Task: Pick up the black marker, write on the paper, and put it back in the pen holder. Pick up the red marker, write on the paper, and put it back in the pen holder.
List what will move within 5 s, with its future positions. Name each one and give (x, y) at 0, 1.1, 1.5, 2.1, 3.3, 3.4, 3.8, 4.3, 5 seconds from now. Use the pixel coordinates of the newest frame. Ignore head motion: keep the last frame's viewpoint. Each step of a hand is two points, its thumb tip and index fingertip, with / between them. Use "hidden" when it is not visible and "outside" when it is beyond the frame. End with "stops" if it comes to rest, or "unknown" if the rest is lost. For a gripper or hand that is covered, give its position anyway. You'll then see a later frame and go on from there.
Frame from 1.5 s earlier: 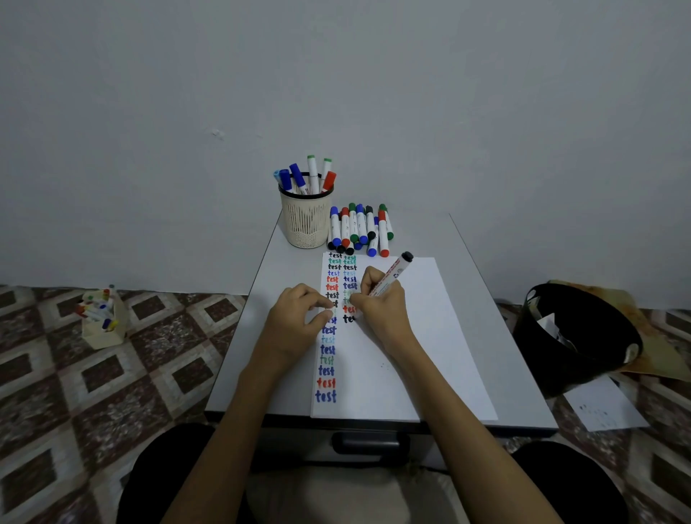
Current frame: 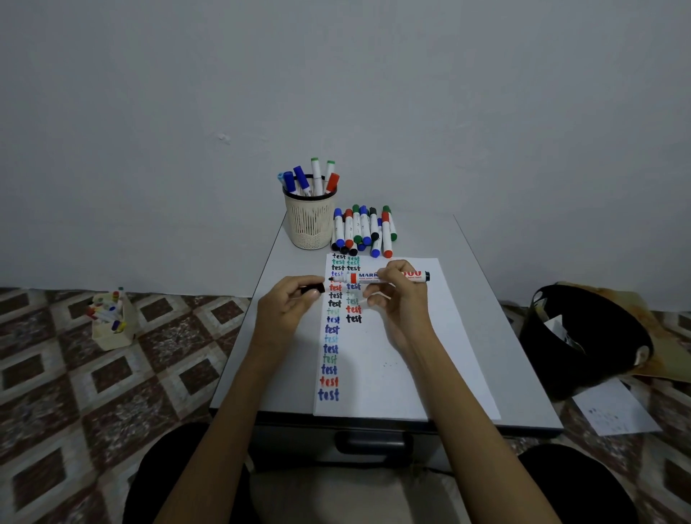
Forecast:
black marker: (378, 278) (351, 296) (337, 285) (345, 154) (330, 185) stops
red marker: (387, 234) (387, 234) (387, 234) (387, 234) (390, 227) (400, 223) (345, 284) (352, 282) (387, 262)
left hand: (315, 291)/(319, 279) (317, 297)/(318, 285) (305, 284)/(305, 274) (319, 297)/(321, 280) (324, 304)/(321, 286) (323, 305)/(320, 288) (339, 298)/(338, 281) (335, 300)/(340, 303) (330, 294)/(333, 295)
right hand: (376, 275)/(382, 274) (355, 285)/(355, 291) (336, 286)/(341, 274) (347, 148)/(367, 107) (392, 229)/(401, 225) (403, 219)/(409, 214) (369, 256)/(357, 267) (334, 285)/(334, 289) (354, 258)/(361, 262)

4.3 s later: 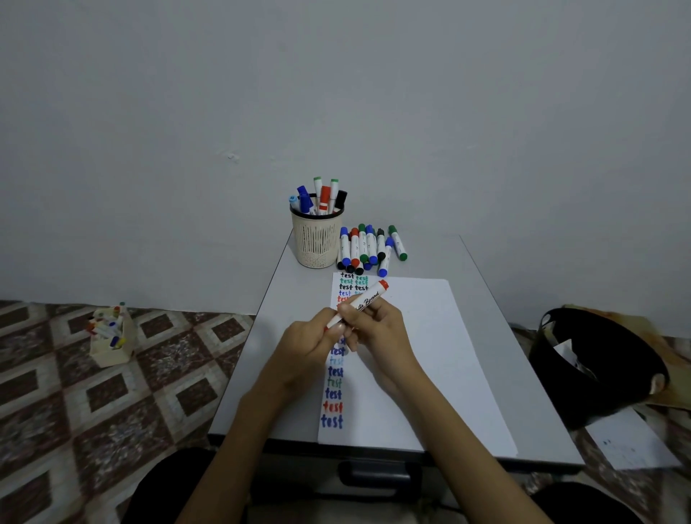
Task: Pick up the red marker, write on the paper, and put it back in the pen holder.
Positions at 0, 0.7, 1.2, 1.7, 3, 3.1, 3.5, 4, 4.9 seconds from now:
red marker: (360, 303) (396, 282) (401, 316) (393, 315) (392, 315) (393, 313) (395, 312) (396, 314) (392, 304)
left hand: (342, 320)/(346, 324) (337, 314)/(339, 316) (336, 329)/(335, 317) (337, 329)/(333, 321) (337, 328)/(331, 323) (337, 328)/(331, 324) (338, 328)/(331, 324) (338, 329)/(332, 325) (334, 324)/(331, 309)
right hand: (340, 305)/(340, 309) (362, 278)/(369, 282) (360, 315)/(373, 313) (354, 326)/(371, 323) (351, 325)/(369, 326) (352, 325)/(370, 326) (355, 325)/(373, 326) (364, 322)/(375, 323) (384, 302)/(390, 295)

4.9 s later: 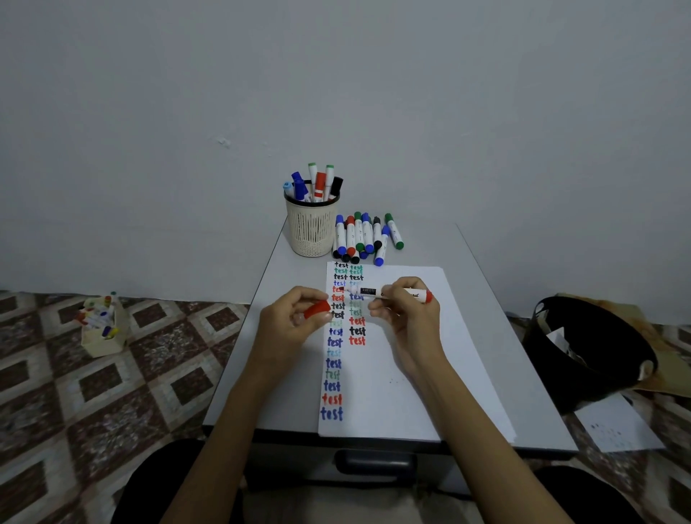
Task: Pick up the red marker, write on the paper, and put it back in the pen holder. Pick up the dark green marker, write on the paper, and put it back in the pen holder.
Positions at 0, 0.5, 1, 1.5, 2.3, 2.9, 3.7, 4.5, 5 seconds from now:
red marker: (389, 294) (353, 307) (344, 310) (342, 304) (328, 171) (324, 194) stops
dark green marker: (394, 231) (394, 231) (394, 231) (394, 231) (394, 231) (394, 232) (346, 294) (355, 294) (401, 304)
left hand: (330, 314)/(327, 299) (327, 313)/(327, 296) (326, 317)/(321, 299) (325, 308)/(321, 289) (329, 314)/(333, 289) (330, 313)/(334, 290) (342, 310)/(340, 285) (340, 310)/(345, 297) (334, 322)/(335, 312)
right hand: (380, 292)/(386, 284) (354, 306)/(361, 301) (352, 304)/(345, 300) (331, 312)/(330, 294) (330, 174)/(332, 148) (397, 249)/(395, 245) (367, 269)/(358, 270) (346, 292)/(345, 286) (355, 300)/(368, 303)

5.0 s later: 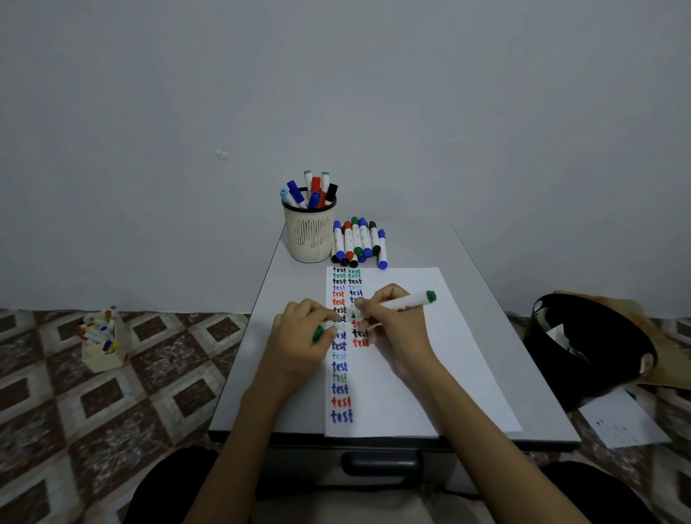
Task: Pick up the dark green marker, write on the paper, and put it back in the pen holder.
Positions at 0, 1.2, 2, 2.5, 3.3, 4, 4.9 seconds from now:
dark green marker: (401, 304) (387, 313) (394, 312) (393, 310) (413, 310) (378, 310) (352, 321)
left hand: (336, 324)/(336, 314) (333, 323)/(333, 315) (335, 323)/(334, 315) (335, 322)/(335, 316) (325, 334)/(330, 316) (333, 316)/(336, 305) (327, 320)/(328, 310)
right hand: (356, 302)/(369, 304) (351, 335)/(369, 329) (354, 326)/(374, 326) (358, 324)/(375, 326) (375, 298)/(391, 303) (372, 309)/(379, 305) (350, 322)/(349, 321)

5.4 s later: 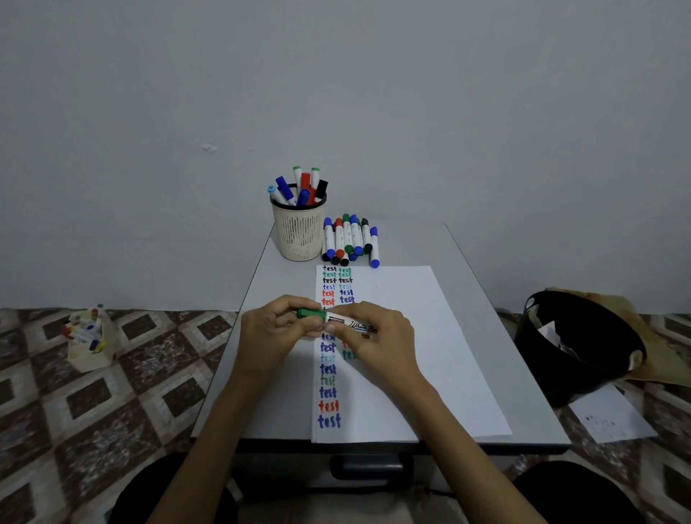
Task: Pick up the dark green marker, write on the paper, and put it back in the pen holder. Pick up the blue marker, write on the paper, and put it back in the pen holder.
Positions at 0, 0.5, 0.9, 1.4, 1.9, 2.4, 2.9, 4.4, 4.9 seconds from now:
dark green marker: (339, 322) (344, 233) (318, 160) (316, 198) stops
blue marker: (375, 246) hidden hidden hidden (383, 242) (394, 244) (344, 300) (385, 325) (378, 327)
left hand: (318, 318)/(319, 306) (322, 323)/(318, 300) (324, 320)/(323, 300) (324, 320)/(323, 299) (322, 321)/(323, 302) (321, 324)/(319, 305) (327, 316)/(331, 314) (320, 325)/(319, 321) (319, 326)/(318, 322)
right hand: (328, 319)/(330, 309) (339, 232)/(346, 215) (321, 157)/(327, 127) (361, 211)/(361, 191) (381, 254)/(388, 245) (415, 223)/(408, 235) (323, 299)/(332, 295) (346, 337)/(367, 332) (342, 343)/(362, 337)

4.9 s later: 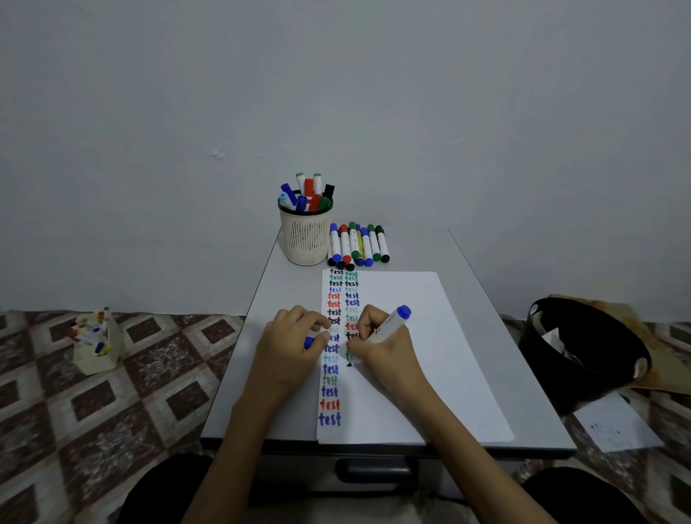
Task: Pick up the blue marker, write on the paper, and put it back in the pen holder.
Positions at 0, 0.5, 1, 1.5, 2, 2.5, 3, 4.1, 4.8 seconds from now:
blue marker: (383, 331) (385, 332) (387, 332) (389, 330) (392, 330) (410, 326) (390, 315) (343, 328) (338, 326)
left hand: (325, 329)/(324, 325) (326, 329)/(325, 325) (327, 330)/(324, 327) (328, 328)/(324, 326) (328, 328)/(323, 326) (321, 341)/(333, 326) (329, 329)/(321, 302) (318, 330)/(319, 319) (319, 326)/(318, 303)
right hand: (348, 346)/(369, 340) (349, 350)/(368, 345) (350, 347)/(369, 343) (352, 343)/(373, 342) (358, 335)/(376, 337) (371, 322)/(387, 325) (377, 310)/(373, 304) (348, 330)/(345, 319) (337, 329)/(340, 314)

